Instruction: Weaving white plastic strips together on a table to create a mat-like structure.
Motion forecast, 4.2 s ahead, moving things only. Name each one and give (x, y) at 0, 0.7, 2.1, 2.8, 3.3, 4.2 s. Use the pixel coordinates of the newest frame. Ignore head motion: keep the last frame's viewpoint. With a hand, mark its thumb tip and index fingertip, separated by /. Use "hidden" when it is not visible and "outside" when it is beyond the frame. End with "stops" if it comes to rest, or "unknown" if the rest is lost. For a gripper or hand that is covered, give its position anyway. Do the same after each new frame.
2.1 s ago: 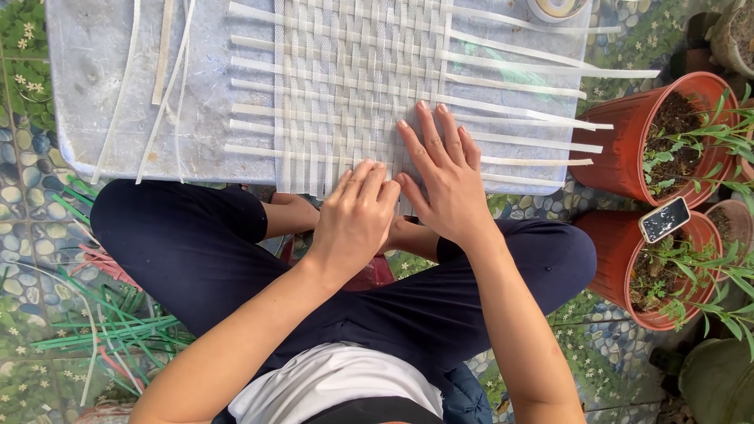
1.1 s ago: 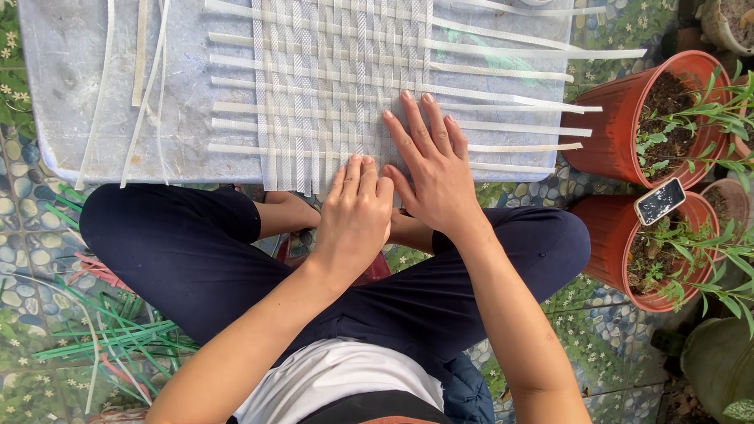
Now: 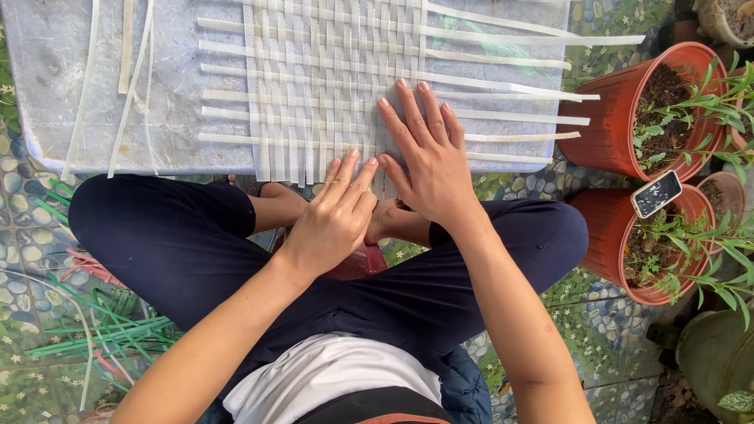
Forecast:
white plastic weaving strip: (370, 92) (369, 92) (368, 96) (369, 101) stops
left hand: (369, 200)/(366, 194) (374, 188)/(378, 198) (373, 196)/(380, 208) (380, 187)/(376, 197) (372, 178)/(370, 203) (376, 187)/(366, 213)

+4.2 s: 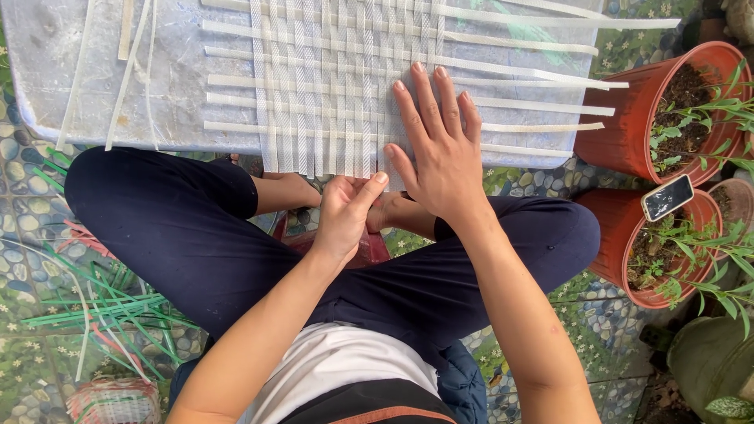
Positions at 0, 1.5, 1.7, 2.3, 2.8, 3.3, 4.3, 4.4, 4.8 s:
right hand: (388, 144)/(397, 86) (373, 154)/(395, 85) stops

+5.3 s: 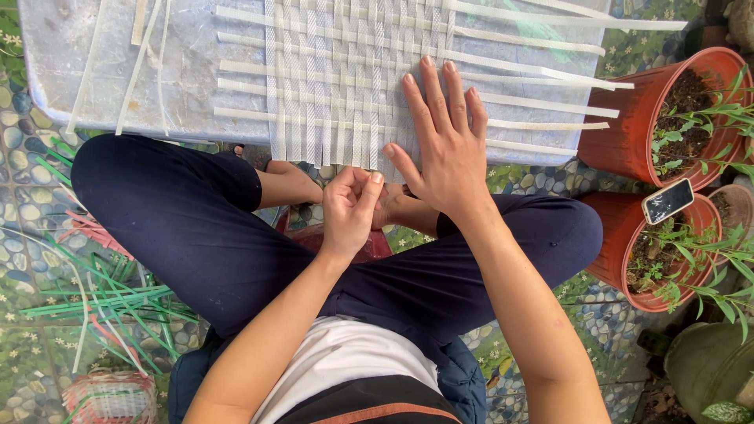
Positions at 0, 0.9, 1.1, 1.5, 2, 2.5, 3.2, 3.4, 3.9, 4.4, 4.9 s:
left hand: (378, 175)/(373, 192) (370, 174)/(377, 195) (355, 170)/(375, 178) (369, 164)/(373, 172) (373, 161)/(353, 199) (374, 167)/(368, 187) (374, 176)/(371, 188) (373, 176)/(370, 192) (372, 174)/(369, 195) (371, 171)/(368, 196) (364, 174)/(368, 195)

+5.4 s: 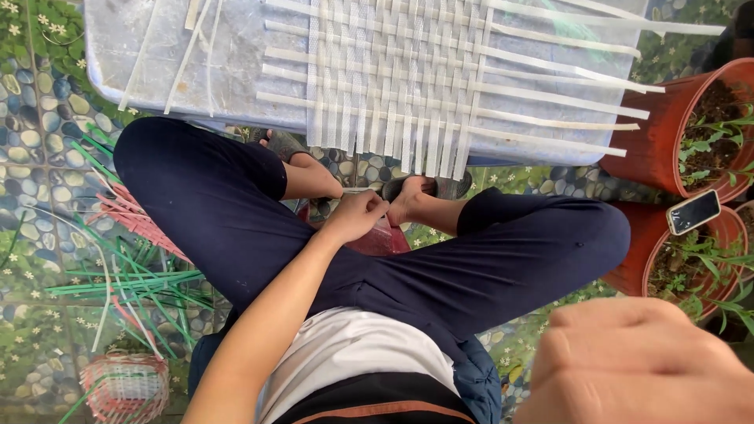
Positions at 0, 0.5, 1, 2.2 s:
right hand: (619, 357)/(554, 333) (515, 218)/(498, 232) (503, 146)/(499, 163) (488, 42)/(480, 76)

